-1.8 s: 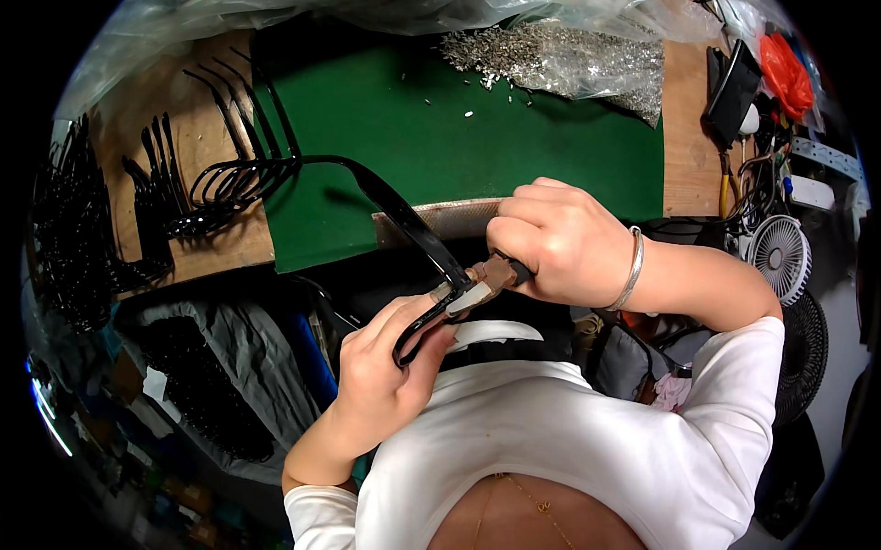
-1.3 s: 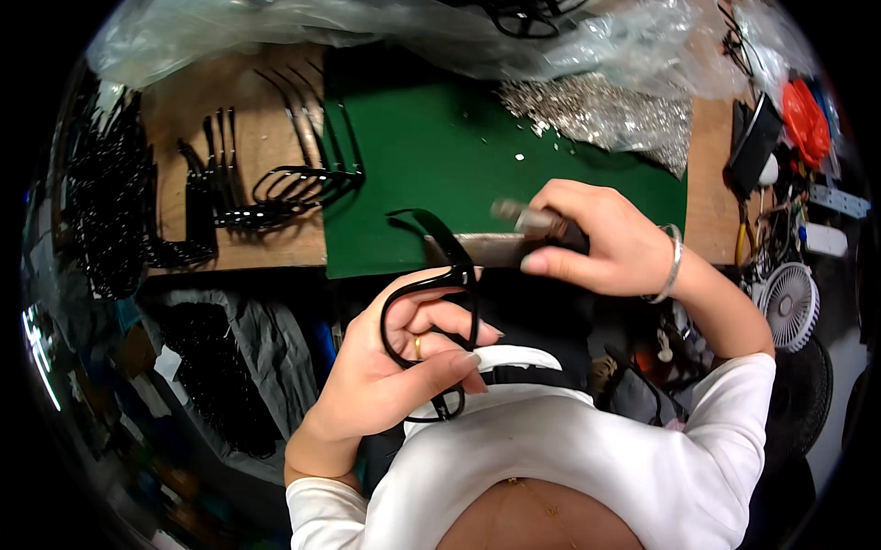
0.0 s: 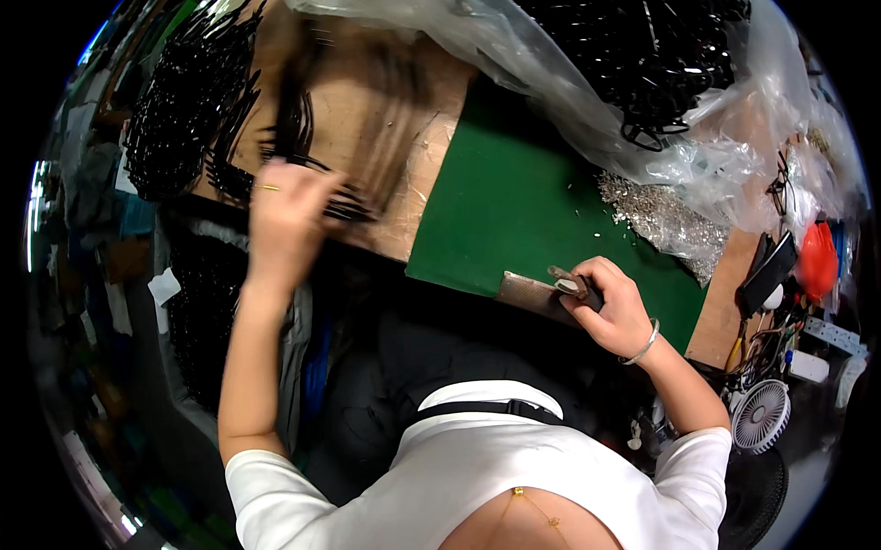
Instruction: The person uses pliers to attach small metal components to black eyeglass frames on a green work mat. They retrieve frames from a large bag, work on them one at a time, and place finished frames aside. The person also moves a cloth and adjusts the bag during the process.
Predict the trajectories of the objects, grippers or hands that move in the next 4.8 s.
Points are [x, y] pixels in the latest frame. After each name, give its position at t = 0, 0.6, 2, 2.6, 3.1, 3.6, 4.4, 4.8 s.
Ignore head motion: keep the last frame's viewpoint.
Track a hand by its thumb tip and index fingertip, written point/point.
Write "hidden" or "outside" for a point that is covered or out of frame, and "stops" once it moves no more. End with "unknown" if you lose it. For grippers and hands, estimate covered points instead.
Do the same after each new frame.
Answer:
metal pliers with dark handles: [578, 287] [591, 280] [621, 271] [604, 250] [638, 293] [641, 273] [585, 342] [587, 322]
stack of black eyeglass frames: [337, 190] [292, 164] stops
black eyeglass frame: hidden hidden [452, 204] [551, 224] [579, 215] [605, 222] [589, 229] [587, 226]
left hand: [301, 205]/[318, 173] [452, 185]/[491, 150] [432, 95]/[466, 86] [555, 312]/[507, 223] [578, 321]/[551, 222] [598, 326]/[568, 218] [586, 350]/[546, 217] [577, 331]/[560, 213]
right hand: [570, 303]/[580, 287] [578, 293]/[587, 280] [628, 290]/[632, 260] [614, 275]/[620, 265] [604, 312]/[609, 301] [616, 311]/[599, 314] [583, 369]/[592, 358] [584, 352]/[592, 344]

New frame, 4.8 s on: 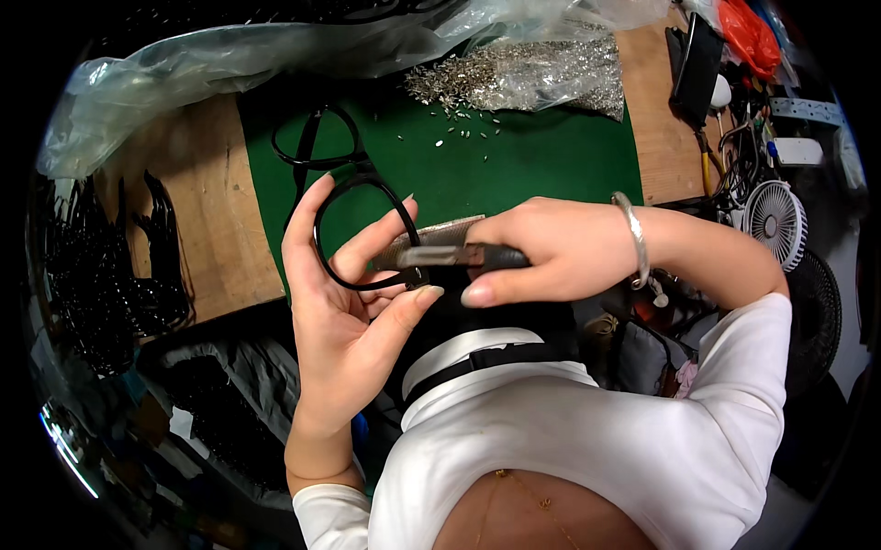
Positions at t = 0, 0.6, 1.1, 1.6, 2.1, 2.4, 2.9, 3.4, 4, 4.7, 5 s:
metal pliers with dark handles: [468, 256] [483, 141] [472, 196] [467, 162] [461, 160] [466, 146] [463, 174] [468, 169] [467, 148] [508, 231] [476, 279]
black eyeglass frame: [365, 168] [368, 239] [425, 260] [435, 262] [429, 263] [430, 251] [426, 245] [421, 234] [427, 230] [412, 310] [420, 320]
left hand: [433, 289]/[330, 177] [429, 315]/[338, 232] [452, 293]/[402, 239] [457, 302]/[421, 238] [457, 300]/[422, 233] [460, 284]/[425, 220] [448, 271]/[406, 221] [456, 262]/[413, 209] [461, 261]/[417, 207] [429, 342]/[404, 267] [430, 361]/[422, 298]
right hand: [475, 297]/[498, 272] [502, 160]/[506, 147] [435, 236]/[450, 234] [439, 226]/[452, 234] [433, 221]/[448, 230] [440, 195]/[444, 215] [425, 206]/[434, 201] [429, 201]/[437, 199] [431, 179]/[435, 200] [493, 267]/[497, 246] [486, 297]/[478, 272]

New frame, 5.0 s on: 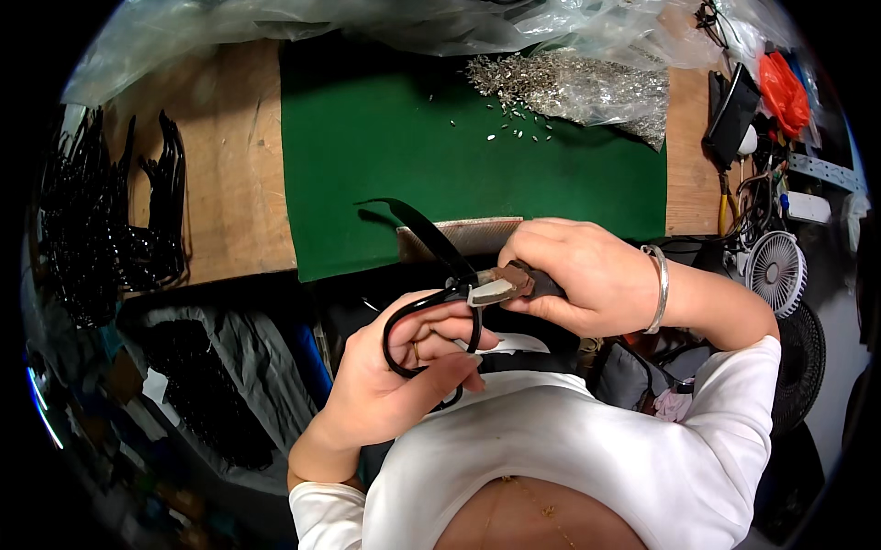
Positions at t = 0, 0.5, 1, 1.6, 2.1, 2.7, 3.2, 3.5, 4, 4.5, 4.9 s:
metal pliers with dark handles: [512, 280] [514, 291] [528, 247] [562, 210] [594, 291] [631, 549] hidden [670, 320] [524, 177] [508, 185] [704, 476]
black eyeglass frame: [452, 316] [455, 325] [454, 315] [274, 181] [252, 213] stops
black eyeglass frame: hidden hidden hidden hidden outside [449, 26] [483, 47] [442, 103] [192, 132] [386, 215] [374, 219]
left hand: [459, 360]/[461, 293] [458, 351]/[456, 302] [469, 350]/[462, 279] [270, 196]/[272, 150] [448, 14]/outside [459, 55]/[443, 25] [505, 71]/[482, 67] [430, 89]/[397, 113] [205, 298]/[196, 244] [458, 368]/[371, 315] [482, 377]/[415, 330]
right hand: [519, 300]/[516, 274] [522, 283]/[531, 267] [531, 277]/[536, 240] [556, 249]/[548, 227] [762, 536]/[765, 531] [652, 432]/[666, 425] [733, 501]/[755, 518] [610, 265]/[624, 263] [544, 192]/[533, 143] [540, 195]/[518, 143] [732, 521]/[742, 519]

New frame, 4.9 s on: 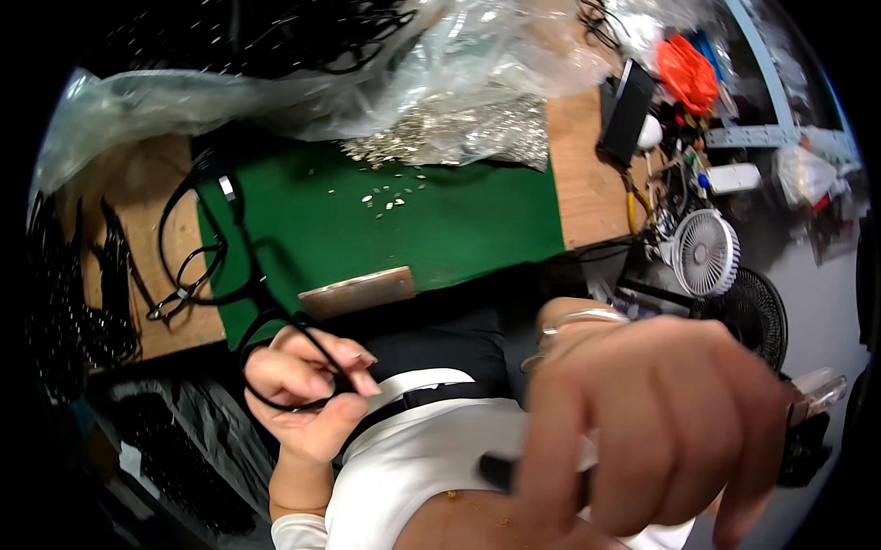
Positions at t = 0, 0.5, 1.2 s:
metal pliers with dark handles: [585, 481] [480, 520] [419, 222]
black eyeglass frame: [262, 293] [253, 302] [301, 270]
left hand: [365, 411]/[308, 377] [354, 406]/[309, 389] [366, 352]/[282, 285]
right hand: [640, 522]/[647, 520] [577, 527]/[579, 536] [438, 229]/[415, 192]

